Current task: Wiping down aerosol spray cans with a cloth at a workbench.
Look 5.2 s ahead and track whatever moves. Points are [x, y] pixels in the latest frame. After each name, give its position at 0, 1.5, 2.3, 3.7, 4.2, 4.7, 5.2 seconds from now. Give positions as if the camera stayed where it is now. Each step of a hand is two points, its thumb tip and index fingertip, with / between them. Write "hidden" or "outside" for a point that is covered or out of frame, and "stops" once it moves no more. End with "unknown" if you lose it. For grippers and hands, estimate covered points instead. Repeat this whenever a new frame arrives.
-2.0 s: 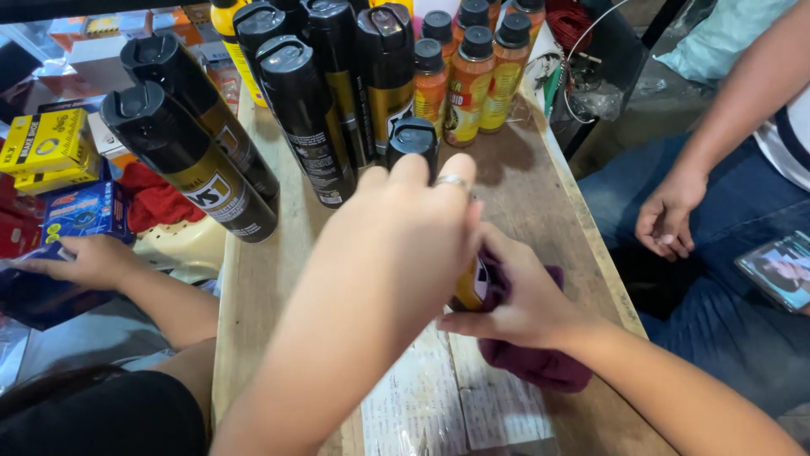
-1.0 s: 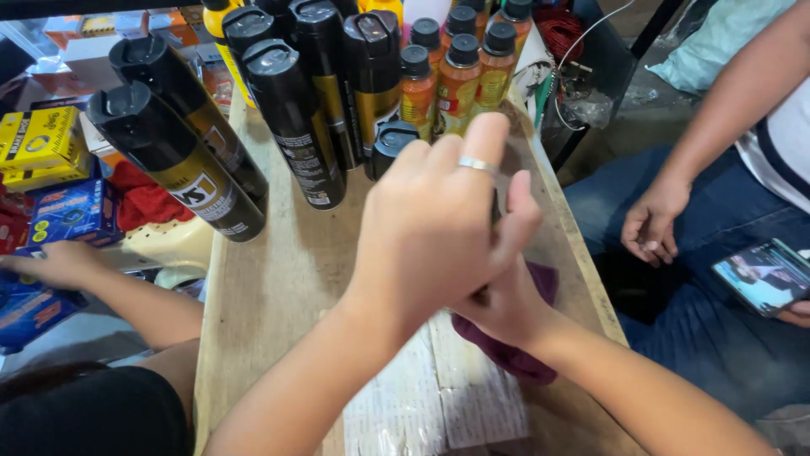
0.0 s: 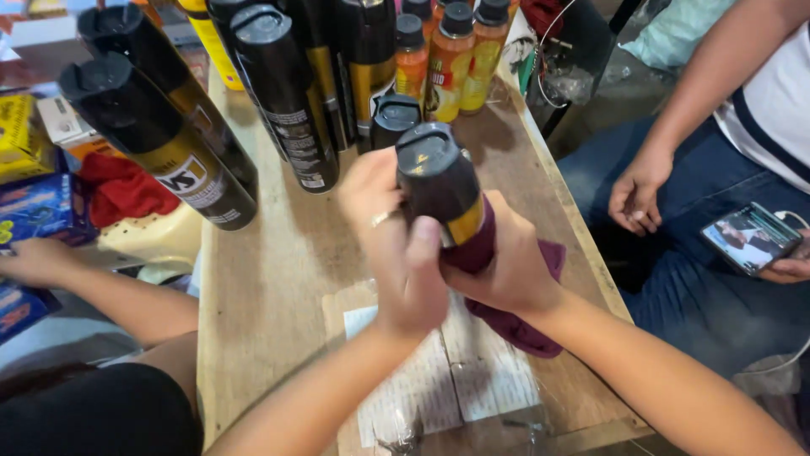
black and gold spray can: [445, 196] outside outside outside outside outside outside
maroon cloth: [516, 298] outside outside outside outside outside outside
left hand: [431, 236]/[418, 166] outside outside outside outside outside outside
right hand: [424, 265]/[462, 216] outside/[557, 421] outside outside outside outside outside

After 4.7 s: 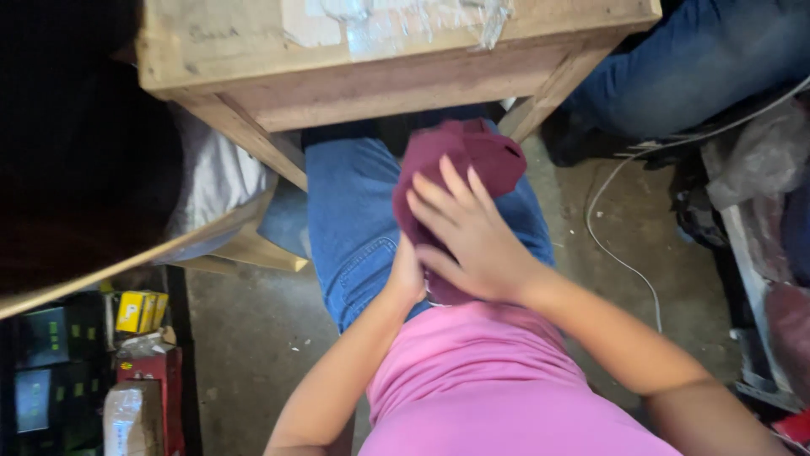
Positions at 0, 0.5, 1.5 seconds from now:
maroon cloth: [456, 184] [464, 202] [475, 180]
left hand: [405, 208]/[440, 206] [413, 199]/[441, 197] [439, 200]/[465, 206]
right hand: [419, 253]/[410, 199] [465, 296]/[439, 257] [451, 231]/[446, 179]

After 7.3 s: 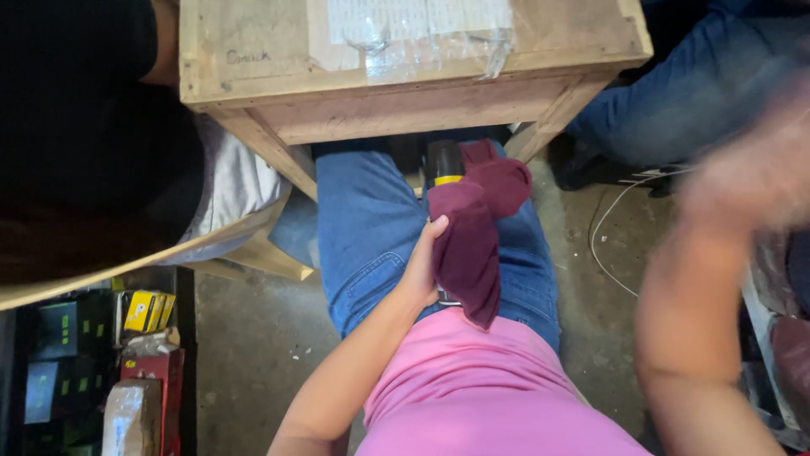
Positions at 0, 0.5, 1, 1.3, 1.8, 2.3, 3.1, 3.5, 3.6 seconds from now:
black and gold spray can: [445, 184] [443, 200] [450, 202] [449, 203] [453, 210] [462, 234] [469, 246] [469, 253] [471, 252]
maroon cloth: [473, 228] [476, 252] [484, 251] [486, 255] [491, 257] [501, 278] [507, 296] [505, 305] [507, 304]
left hand: [445, 224]/[471, 216] [443, 241]/[464, 217] [446, 248]/[457, 222] [448, 249]/[451, 219] [450, 253]/[456, 224] [466, 275]/[476, 242] [465, 296]/[470, 264] [466, 303]/[473, 271] [467, 302]/[473, 271]
right hand: [753, 125]/[770, 110] [557, 23]/outside [566, 27]/outside [573, 27]/outside [574, 30]/[574, 1] [577, 28]/[567, 13] [591, 32]/[580, 14] stops

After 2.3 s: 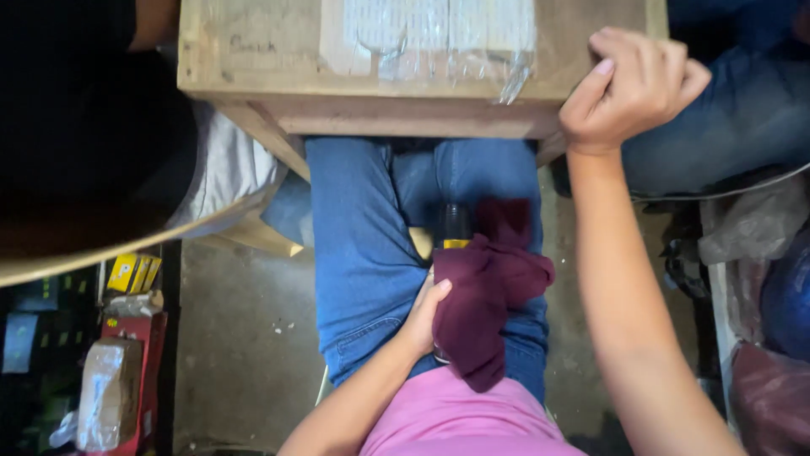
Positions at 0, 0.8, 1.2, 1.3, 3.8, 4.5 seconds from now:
black and gold spray can: [453, 241] [459, 251] [458, 259] [460, 258] [460, 242] [463, 243]
maroon cloth: [486, 289] [490, 305] [488, 313] [490, 312] [494, 307] [498, 322]
left hand: [452, 283]/[466, 249] [449, 301]/[458, 268] [449, 308]/[460, 276] [450, 307]/[460, 275] [461, 287]/[462, 257] [444, 283]/[466, 264]
right hand: [597, 55]/[589, 36] [611, 63]/[602, 41] stops

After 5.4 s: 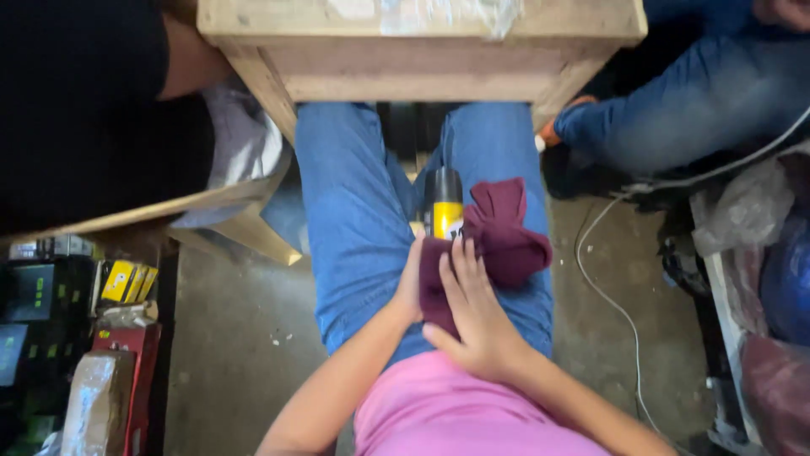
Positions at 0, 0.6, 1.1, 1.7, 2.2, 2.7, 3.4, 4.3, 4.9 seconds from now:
black and gold spray can: [444, 225] [439, 287] [436, 261] [447, 252] [438, 276] [420, 239] [425, 264] [425, 250] [423, 253]
maroon cloth: [487, 253] [489, 230] [496, 244] [497, 253] [482, 250] [475, 268] [487, 254] [501, 264] [483, 258]
left hand: [422, 226]/[463, 235] [410, 233]/[451, 258] [423, 245]/[433, 242] [427, 248]/[436, 244] [428, 245]/[444, 240] [396, 230]/[430, 238] [406, 240]/[432, 242] [402, 228]/[443, 236] [406, 238]/[437, 245]
right hand: [425, 334]/[442, 257] [431, 222]/[446, 176] [445, 293]/[451, 228] [441, 309]/[442, 258] [441, 204]/[447, 161] [415, 325]/[401, 277] [419, 256]/[418, 205] [443, 273]/[439, 261] [433, 230]/[425, 217]

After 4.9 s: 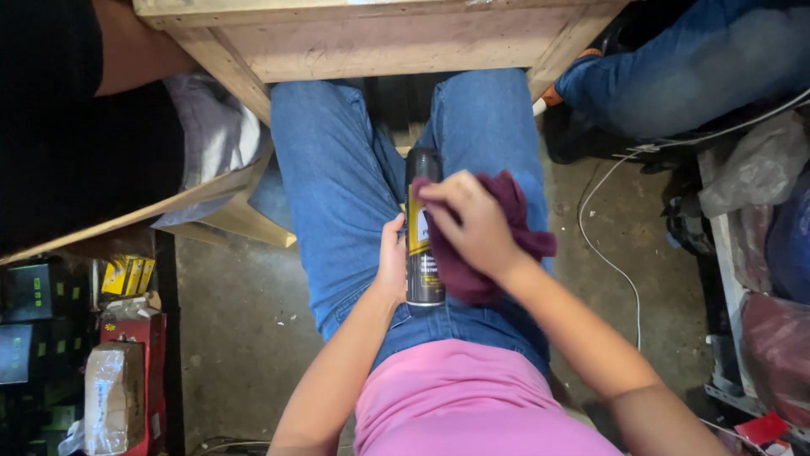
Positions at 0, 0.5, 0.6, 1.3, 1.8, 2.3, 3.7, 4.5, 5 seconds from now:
black and gold spray can: [423, 231] [424, 223] [425, 225] [431, 223] [431, 226] [444, 225] stops
maroon cloth: [487, 238] [505, 238] [505, 238] [497, 231] [491, 235] [508, 244] [512, 259] [489, 265] [500, 266]
left hand: [405, 215]/[438, 222] [396, 204]/[442, 221] [400, 207]/[444, 222] [410, 201]/[452, 224] [410, 205]/[445, 216] [425, 204]/[457, 222] [433, 207]/[452, 218] [414, 209]/[450, 225] [419, 207]/[452, 222]
right hand: [432, 209]/[423, 195] [425, 290]/[422, 266] [435, 259]/[424, 244] [442, 274]/[431, 255] [440, 192]/[434, 160] [464, 257]/[434, 241] [457, 229]/[437, 225] [468, 212]/[427, 200] [456, 237]/[434, 224]

